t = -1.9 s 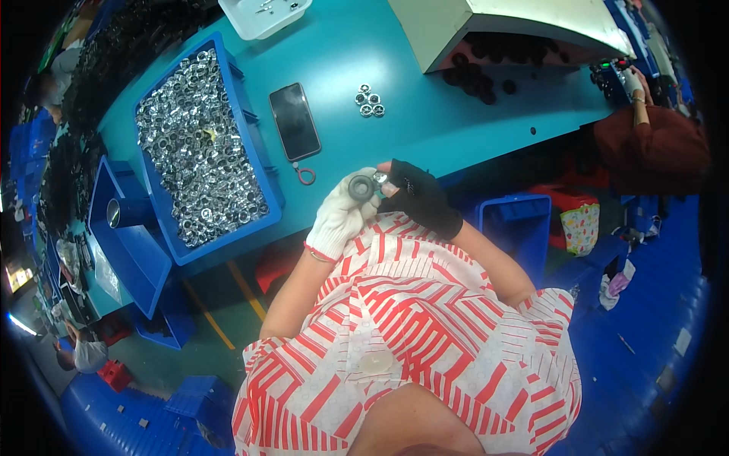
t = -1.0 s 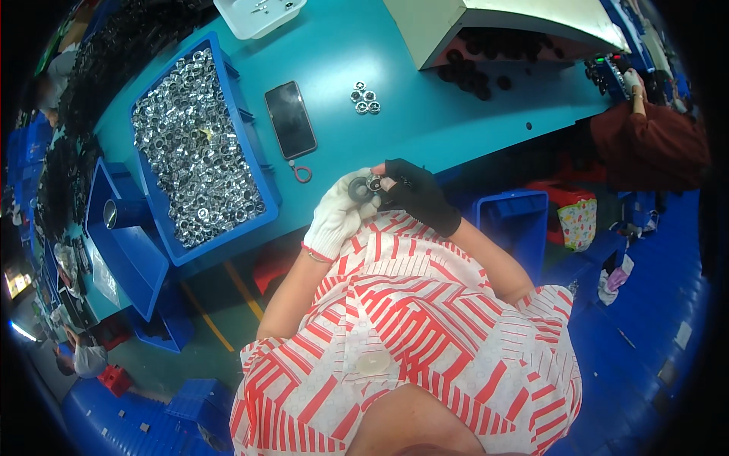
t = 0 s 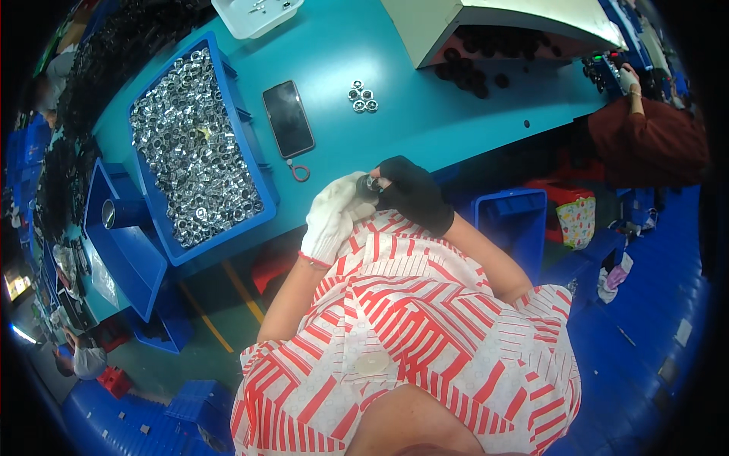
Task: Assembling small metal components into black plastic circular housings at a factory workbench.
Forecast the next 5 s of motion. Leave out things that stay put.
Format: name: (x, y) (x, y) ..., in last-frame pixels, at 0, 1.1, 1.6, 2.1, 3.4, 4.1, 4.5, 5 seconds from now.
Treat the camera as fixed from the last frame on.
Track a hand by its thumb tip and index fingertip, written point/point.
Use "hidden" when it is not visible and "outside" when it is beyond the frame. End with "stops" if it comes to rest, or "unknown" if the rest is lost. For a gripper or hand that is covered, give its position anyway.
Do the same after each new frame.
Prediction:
black rubber ring: (366, 188) hidden hidden hidden hidden (355, 174) hidden hidden
left hand: (358, 183)/(369, 175) (364, 187)/(372, 179) (371, 190)/(356, 158) (372, 190)/(364, 179) (366, 174)/(367, 167) (367, 177)/(364, 161) (365, 174)/(363, 161) (363, 170)/(365, 162)
right hand: (385, 183)/(379, 176) (371, 197)/(367, 185) (369, 197)/(360, 177) (372, 199)/(373, 185) (364, 191)/(365, 169) (369, 190)/(362, 162) (367, 185)/(364, 164) (367, 180)/(360, 161)

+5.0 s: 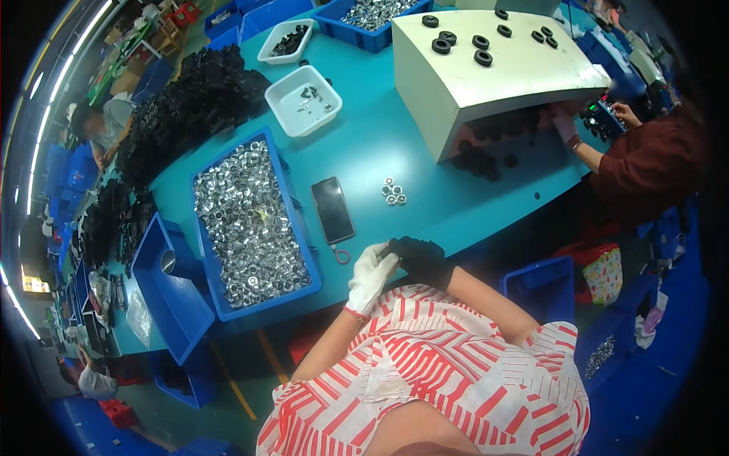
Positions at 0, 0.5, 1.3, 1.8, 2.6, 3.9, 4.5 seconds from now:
black rubber ring: hidden hidden hidden hidden (389, 242) (392, 254) (393, 258)
left hand: (394, 252)/(396, 245) (394, 250)/(396, 242) (399, 267)/(396, 255) (400, 266)/(397, 251) (392, 248)/(390, 230) (401, 257)/(395, 240) (391, 250)/(388, 238)
right hand: (398, 261)/(392, 245) (399, 262)/(393, 244) (399, 277)/(395, 259) (395, 278)/(393, 260) (395, 259)/(394, 234) (399, 268)/(399, 249) (402, 268)/(398, 247)

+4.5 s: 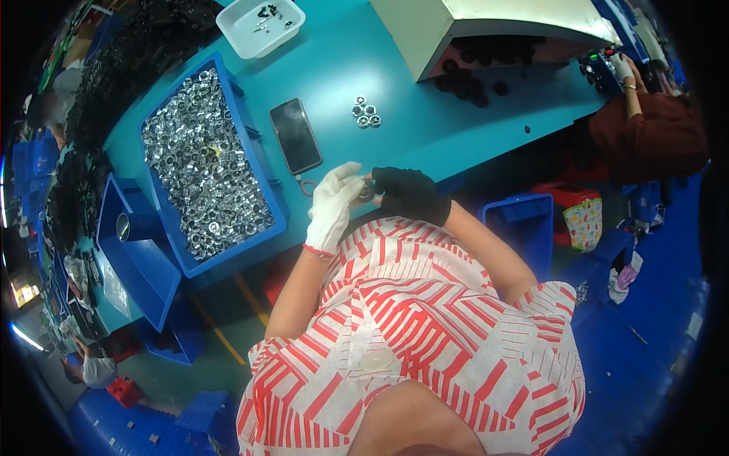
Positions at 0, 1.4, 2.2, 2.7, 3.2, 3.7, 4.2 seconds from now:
black rubber ring: (367, 190) (368, 189) (377, 186) (394, 175) hidden hidden hidden
chrome hub insert: (366, 192) (368, 189) (377, 186) (394, 175) hidden hidden hidden
left hand: (365, 181)/(361, 166) (369, 191)/(368, 175) (365, 182)/(373, 174) (356, 180)/(363, 176) (355, 191)/(360, 188) (361, 188)/(367, 186) (344, 195)/(348, 189)
right hand: (377, 201)/(372, 178) (377, 204)/(370, 178) (380, 201)/(378, 173) (409, 164)/(391, 176) (437, 206)/(440, 197) (461, 161)/(465, 153) (447, 101)/(451, 87)

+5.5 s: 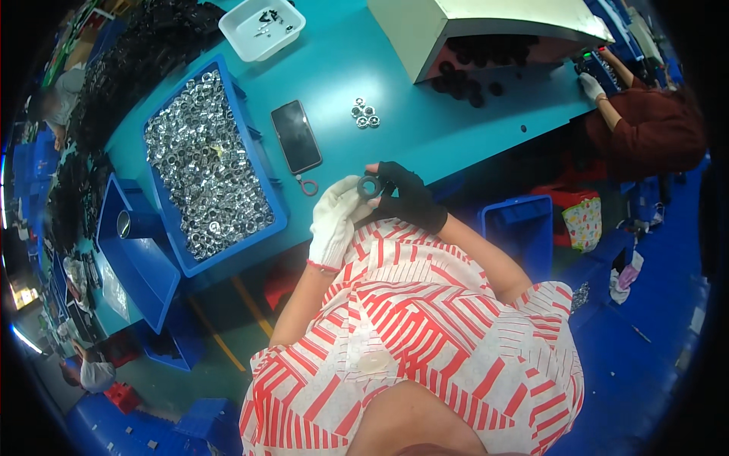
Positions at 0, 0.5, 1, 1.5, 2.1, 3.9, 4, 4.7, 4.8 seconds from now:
black rubber ring: (369, 187) (374, 191) (337, 186) (353, 185) (362, 185) hidden hidden hidden hidden
chrome hub insert: (374, 121) (374, 121) (376, 125) (362, 178) hidden hidden hidden hidden hidden
left hand: (357, 188)/(363, 179) (362, 205)/(365, 183) (330, 189)/(334, 177) (349, 191)/(353, 175) (373, 191)/(371, 174) (381, 183)/(371, 170) (381, 179)/(375, 171) stops
right hand: (378, 203)/(371, 168) (371, 198)/(369, 190) (379, 133)/(382, 123) (367, 191)/(364, 172) (373, 203)/(371, 176) (384, 188)/(384, 177) (383, 187)/(384, 176) (384, 196)/(378, 175) (385, 199)/(380, 178)

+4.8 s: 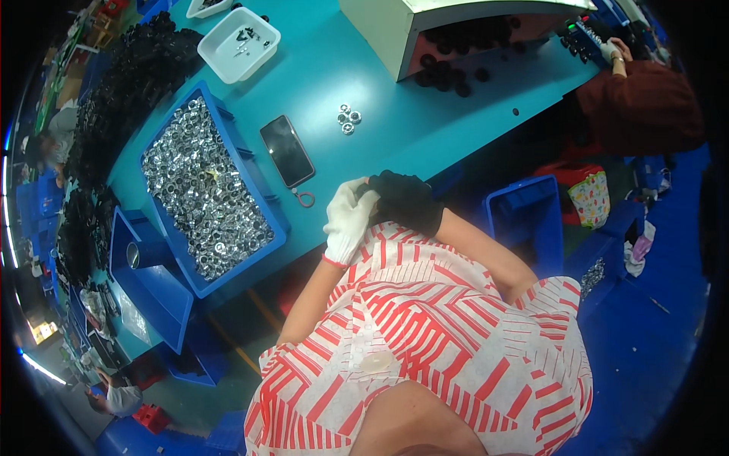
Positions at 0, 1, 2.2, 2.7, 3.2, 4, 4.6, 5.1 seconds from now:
black rubber ring: hidden (369, 194) (375, 193) (381, 193) (393, 182) (396, 197) hidden hidden
chrome hub insert: hidden hidden (375, 193) (381, 193) (394, 184) (396, 197) hidden hidden
left hand: (373, 189)/(368, 179) (379, 197)/(374, 178) (381, 197)/(373, 177) (376, 194)/(380, 180) (355, 183)/(365, 180) (390, 194)/(394, 187) (361, 198)/(362, 193) (366, 201)/(366, 197)
right hand: (379, 203)/(372, 183) (375, 205)/(374, 185) (381, 205)/(379, 184) (385, 205)/(382, 184) (404, 169)/(388, 188) (400, 212)/(400, 190) (414, 212)/(423, 197) (441, 97)/(443, 86)

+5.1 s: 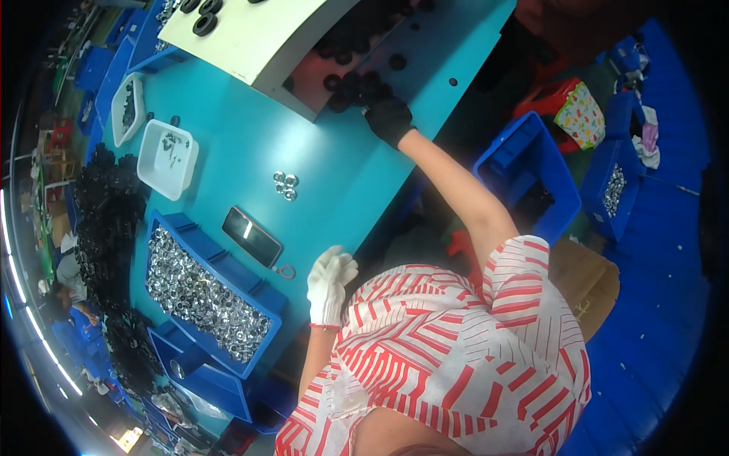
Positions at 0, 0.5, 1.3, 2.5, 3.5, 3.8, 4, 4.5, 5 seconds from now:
black rubber ring: hidden (353, 202) (328, 256) (313, 265) hidden hidden hidden hidden hidden
chrome hub insert: (292, 180) (292, 180) (292, 180) (311, 221) hidden hidden hidden hidden hidden
left hand: (337, 256)/(339, 247) (328, 248)/(333, 236) (318, 266)/(324, 249) (306, 271)/(308, 254) (334, 252)/(320, 235) (341, 249)/(337, 236) (339, 252)/(335, 242) (340, 253)/(342, 249) (329, 247)/(334, 242)
right hand: (367, 110)/(364, 97) (363, 188)/(349, 197) (342, 265)/(322, 240) (314, 218)/(312, 210) (345, 257)/(328, 238) (345, 257)/(333, 243) (346, 252)/(335, 243) (351, 260)/(343, 243) (340, 251)/(329, 237)

